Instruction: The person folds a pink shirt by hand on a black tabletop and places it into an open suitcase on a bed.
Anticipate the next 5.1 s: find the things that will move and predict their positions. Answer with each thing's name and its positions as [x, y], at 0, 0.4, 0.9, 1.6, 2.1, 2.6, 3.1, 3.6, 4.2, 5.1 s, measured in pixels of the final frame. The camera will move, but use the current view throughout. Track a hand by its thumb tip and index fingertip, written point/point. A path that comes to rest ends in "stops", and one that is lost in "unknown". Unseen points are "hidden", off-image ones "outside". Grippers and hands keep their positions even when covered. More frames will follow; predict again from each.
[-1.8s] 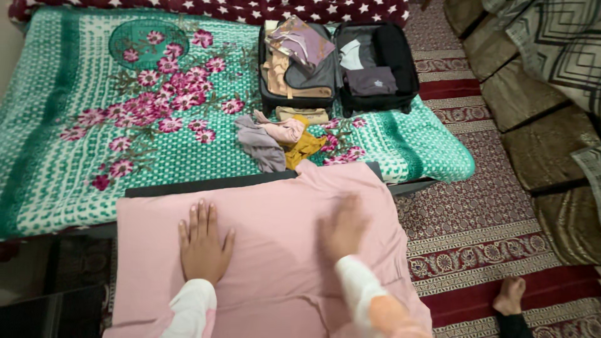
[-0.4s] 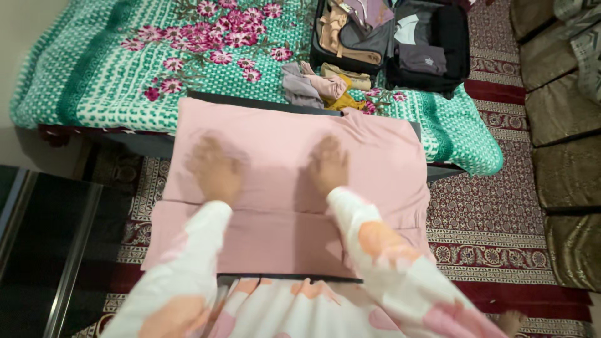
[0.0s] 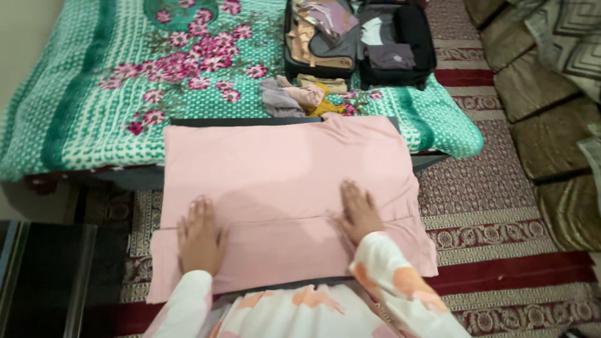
plain pink shirt: [286, 202] [286, 202] [274, 188] [288, 168] [309, 139] [309, 139] [312, 136] [311, 134] [301, 154] [307, 209]
left hand: [228, 228]/[209, 199] [303, 223]/[307, 190] [325, 249]/[340, 223] [326, 184]/[332, 161] [320, 168]/[324, 140] [320, 177]/[321, 150] [300, 128]/[297, 107] [289, 119]/[283, 113] [208, 132]/[197, 128] [180, 222]/[182, 210]
right hand: [336, 219]/[345, 184] [328, 231]/[343, 205] [374, 244]/[387, 222] [351, 202]/[360, 177] [348, 183]/[342, 160] [323, 176]/[316, 146] [341, 103]/[325, 88] [352, 110]/[351, 100] [383, 91]/[384, 91] [407, 210]/[405, 199]

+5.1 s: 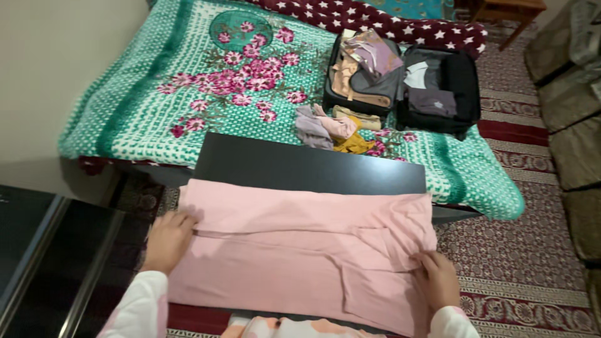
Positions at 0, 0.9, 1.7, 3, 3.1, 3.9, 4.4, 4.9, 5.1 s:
plain pink shirt: [300, 249] [287, 250] [285, 248] [303, 247] [303, 247] [312, 251] [280, 237] [238, 227] [239, 233]
left hand: [191, 232]/[196, 221] [172, 220]/[166, 213] [305, 221]/[309, 216] [353, 249]/[358, 243] [355, 237]/[355, 237] [348, 241]/[346, 215] [262, 220]/[250, 194] [188, 202]/[173, 201] [188, 202]/[188, 203]
right hand: [415, 269]/[414, 257] [431, 245]/[433, 241] [418, 237]/[427, 233] [418, 270]/[420, 261] [421, 249]/[417, 245] [356, 235]/[373, 212] [330, 230]/[350, 204] [282, 233]/[300, 215] [232, 247]/[240, 225]

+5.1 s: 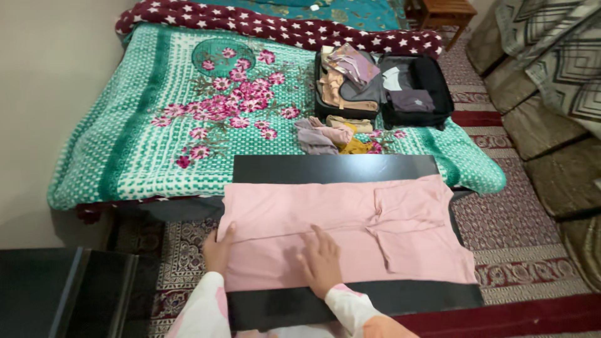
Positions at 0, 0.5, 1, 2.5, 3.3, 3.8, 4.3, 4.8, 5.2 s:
plain pink shirt: [338, 233] [352, 239] [385, 229] [364, 216] [344, 228] [344, 231] [341, 236] [350, 249] [351, 268]
left hand: [233, 227]/[229, 229] [275, 213]/[277, 201] [431, 240]/[414, 204] [357, 252]/[337, 225] [348, 278]/[344, 245] [301, 285]/[293, 271] [298, 291]/[289, 288] [304, 311]/[296, 304] [300, 336]/[293, 333]
right hand: [300, 256]/[303, 234] [315, 216]/[298, 203] [430, 242]/[402, 233] [366, 201]/[364, 175] [358, 267]/[370, 242] [388, 286]/[395, 269] [381, 291]/[386, 284] [399, 309]/[404, 301] [406, 326]/[412, 321]

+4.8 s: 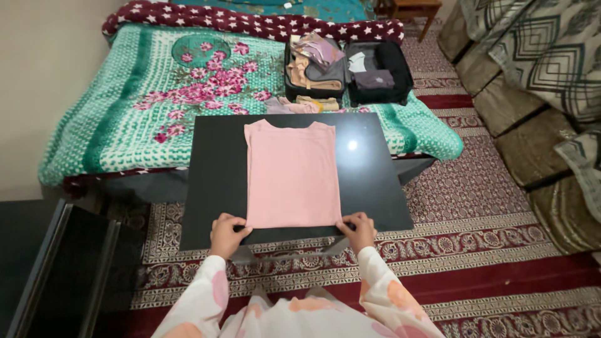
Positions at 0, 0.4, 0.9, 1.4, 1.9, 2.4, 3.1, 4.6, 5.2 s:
plain pink shirt: [292, 176] [290, 188] [282, 187] [287, 200] [289, 195] [283, 194] [284, 199] [290, 189] [287, 194]
left hand: [251, 229]/[244, 224] [244, 244]/[238, 242] [232, 222]/[229, 226] [237, 217]/[239, 218] [249, 218]/[237, 202] [288, 244]/[282, 198] [264, 241]/[270, 203] [259, 180]/[258, 175] [238, 191]/[234, 190]
right hand: [337, 227]/[342, 221] [341, 237]/[347, 234] [340, 220]/[348, 226] [336, 219]/[338, 224] [331, 220]/[338, 210] [287, 245]/[294, 201] [313, 248]/[312, 203] [324, 188]/[326, 186] [343, 196]/[343, 195]

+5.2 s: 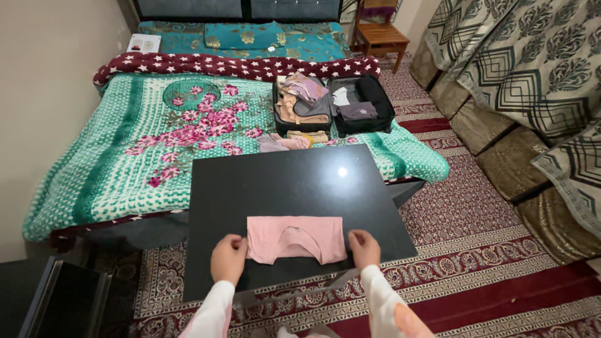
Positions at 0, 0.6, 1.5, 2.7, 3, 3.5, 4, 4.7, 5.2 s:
plain pink shirt: [295, 238] [296, 242] [304, 246] [514, 178] [498, 146] [436, 122] [382, 111] [366, 114] [365, 115]
purple floral garment: [304, 87] [304, 87] [304, 87] [304, 87] [304, 87] [304, 87] [304, 87] [309, 89] [322, 76]
left hand: [245, 240]/[240, 240] [253, 248]/[245, 236] [276, 251]/[276, 247] [482, 164]/[487, 164] [476, 132]/[483, 130] [420, 117]/[416, 117] [369, 108]/[365, 108] [316, 100]/[305, 106] [329, 72]/[326, 73]
right hand: [350, 235]/[350, 233] [339, 246]/[348, 236] [338, 247]/[338, 247] [584, 196]/[572, 187] [554, 158]/[545, 155] [478, 115]/[474, 114] [411, 99]/[407, 100] [378, 99]/[386, 91] [368, 99]/[368, 95]

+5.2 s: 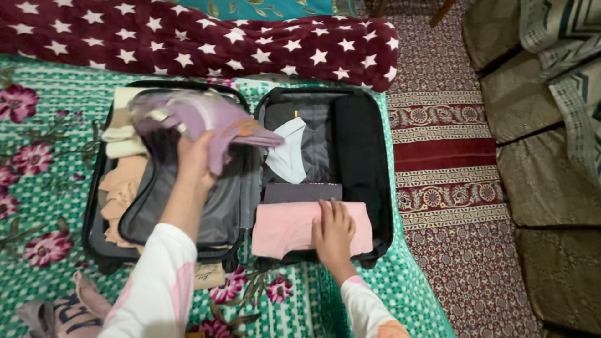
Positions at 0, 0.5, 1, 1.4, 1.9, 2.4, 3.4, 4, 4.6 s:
purple floral garment: [205, 124] [297, 135] [293, 142] [298, 144] [298, 144] [298, 144] [298, 144] [298, 144] hidden
pink shirt with dark lettering: [83, 310] [83, 310] [83, 310] [83, 310] [109, 328] [153, 308] outside hidden hidden
left hand: [214, 130]/[210, 119] [278, 162]/[263, 139] [266, 169]/[259, 150] [282, 176]/[269, 159] [100, 336]/outside outside unknown
right hand: [315, 221]/[322, 202] [317, 221]/[323, 200] [315, 219]/[322, 197] [312, 219]/[318, 197] [307, 246]/[323, 220] outside unknown

